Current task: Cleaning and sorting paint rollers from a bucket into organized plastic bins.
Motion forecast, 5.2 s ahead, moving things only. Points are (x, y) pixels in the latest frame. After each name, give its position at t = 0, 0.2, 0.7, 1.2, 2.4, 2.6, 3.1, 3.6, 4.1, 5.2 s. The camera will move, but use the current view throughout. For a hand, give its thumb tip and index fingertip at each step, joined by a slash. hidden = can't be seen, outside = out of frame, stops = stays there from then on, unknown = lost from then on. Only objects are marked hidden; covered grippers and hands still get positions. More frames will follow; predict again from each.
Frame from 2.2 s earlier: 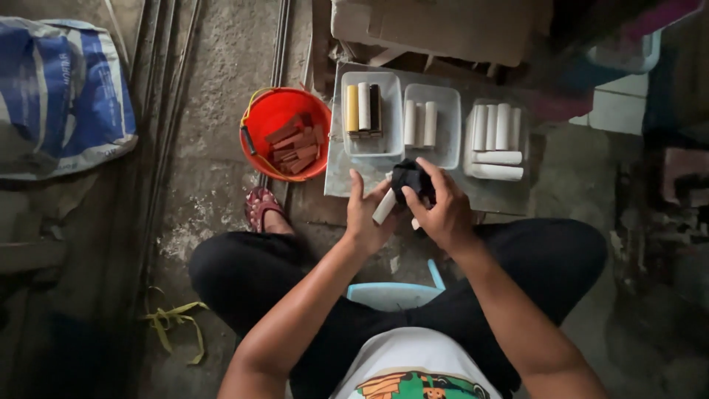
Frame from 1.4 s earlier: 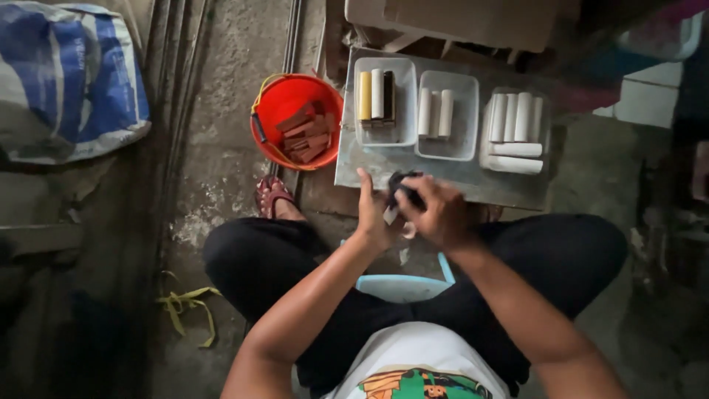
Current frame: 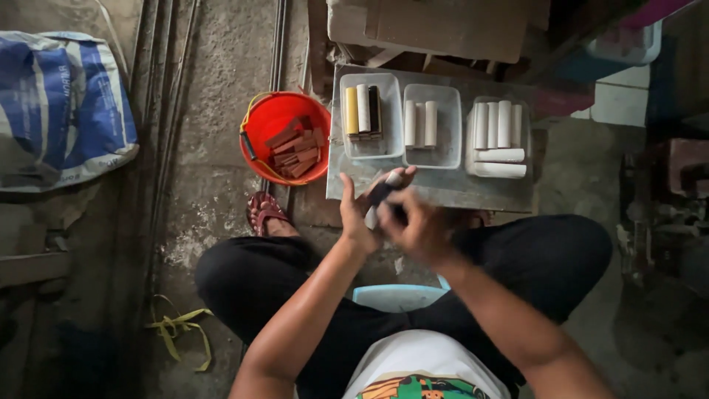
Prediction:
dark cleaning cloth: (387, 202) (382, 213) (379, 222) (460, 181) (403, 233) (413, 228) (424, 237) (421, 216) (422, 210) (423, 229)
white paint roller: (383, 197) (388, 192) (385, 191) (383, 193) (372, 183) (392, 194) (434, 179) (435, 126) (422, 124) (422, 121)
left hand: (338, 169)/(400, 168) (341, 172)/(404, 167) (337, 174)/(399, 166) (337, 166)/(400, 158) (371, 168)/(371, 155) (402, 177)/(392, 164) (444, 222)/(431, 194) (438, 218)/(428, 204) (436, 215)/(426, 205) (415, 210)/(405, 225)
right hand: (381, 208)/(388, 203) (374, 219)/(381, 208) (366, 230)/(373, 216) (465, 173)/(473, 168) (400, 211)/(386, 205) (392, 217)/(400, 210) (433, 189)/(432, 190) (438, 134)/(443, 122) (425, 132)/(429, 121) (417, 260)/(412, 217)

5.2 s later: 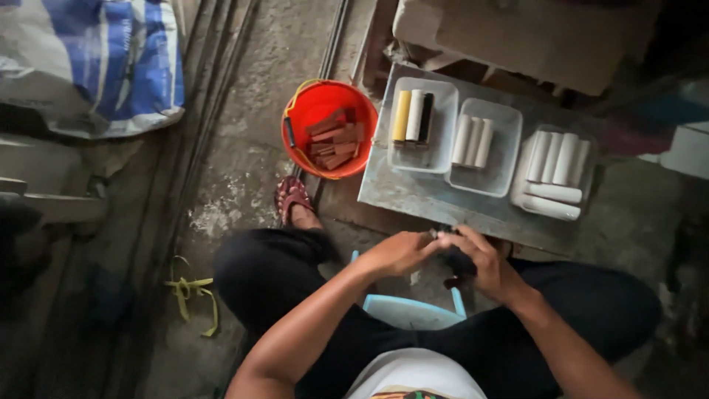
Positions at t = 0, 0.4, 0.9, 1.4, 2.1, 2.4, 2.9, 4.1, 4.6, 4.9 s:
dark cleaning cloth: (454, 257) (433, 265) (428, 265) (425, 264) (442, 254) (463, 239) (455, 254) (469, 240) (490, 258) (415, 257)
black paint roller: hidden hidden hidden hidden (349, 116) (402, 198) (422, 192) (413, 197) stops
yellow paint roller: hidden hidden hidden hidden hidden hidden (414, 185) (417, 219) (424, 233) (418, 225)
left hand: (451, 239)/(435, 249) (333, 126)/(338, 115) (343, 124)/(332, 120) (334, 119)/(336, 124) (353, 111)/(353, 109) (400, 180)/(407, 187) (425, 195)/(412, 194) (424, 209)/(428, 199) (387, 202)/(444, 201) (376, 208)/(430, 205)
right hand: (440, 286)/(443, 240) (445, 283)/(423, 251) (451, 283)/(416, 254) (457, 279)/(414, 253) (456, 265)/(435, 239) (459, 245)/(451, 214) (453, 257)/(439, 232) (472, 240)/(470, 214) (476, 266)/(491, 233) (404, 265)/(412, 241)

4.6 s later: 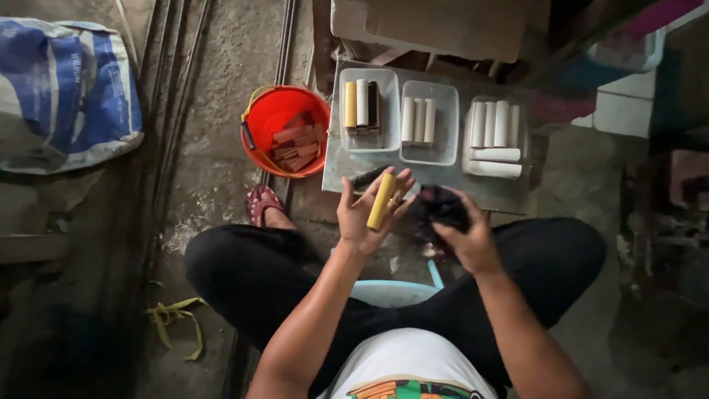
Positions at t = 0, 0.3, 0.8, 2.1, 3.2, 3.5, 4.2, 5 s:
dark cleaning cloth: (442, 213) (377, 226) (376, 235) (378, 233) (378, 232) (429, 191) (383, 238) (413, 238)
yellow paint roller: (381, 201) (376, 196) (373, 200) (361, 200) (368, 200) (381, 203) (367, 210) (410, 196)
left hand: (343, 176)/(394, 168) (334, 185)/(384, 176) (329, 189)/(379, 179) (341, 181)/(366, 173) (364, 190)/(369, 179) (383, 191)/(380, 166) (357, 189)/(366, 185) (418, 212)/(407, 202)
right hand: (431, 222)/(440, 190) (368, 235)/(373, 212) (363, 244)/(371, 224) (365, 243)/(372, 222) (374, 241)/(363, 218) (440, 187)/(433, 165) (378, 237)/(366, 227) (404, 206)/(402, 208)

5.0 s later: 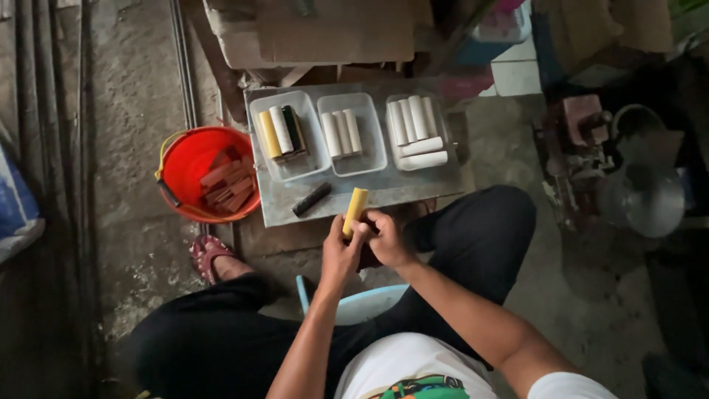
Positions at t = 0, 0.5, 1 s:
dark cleaning cloth: (369, 250) (380, 268) (367, 267)
yellow paint roller: (354, 211) (370, 214) (349, 215)
left hand: (366, 224)/(354, 216) (369, 234)/(376, 247) (361, 230)/(353, 254)
right hand: (351, 222)/(350, 225) (370, 231)/(374, 185) (359, 252)/(341, 200)

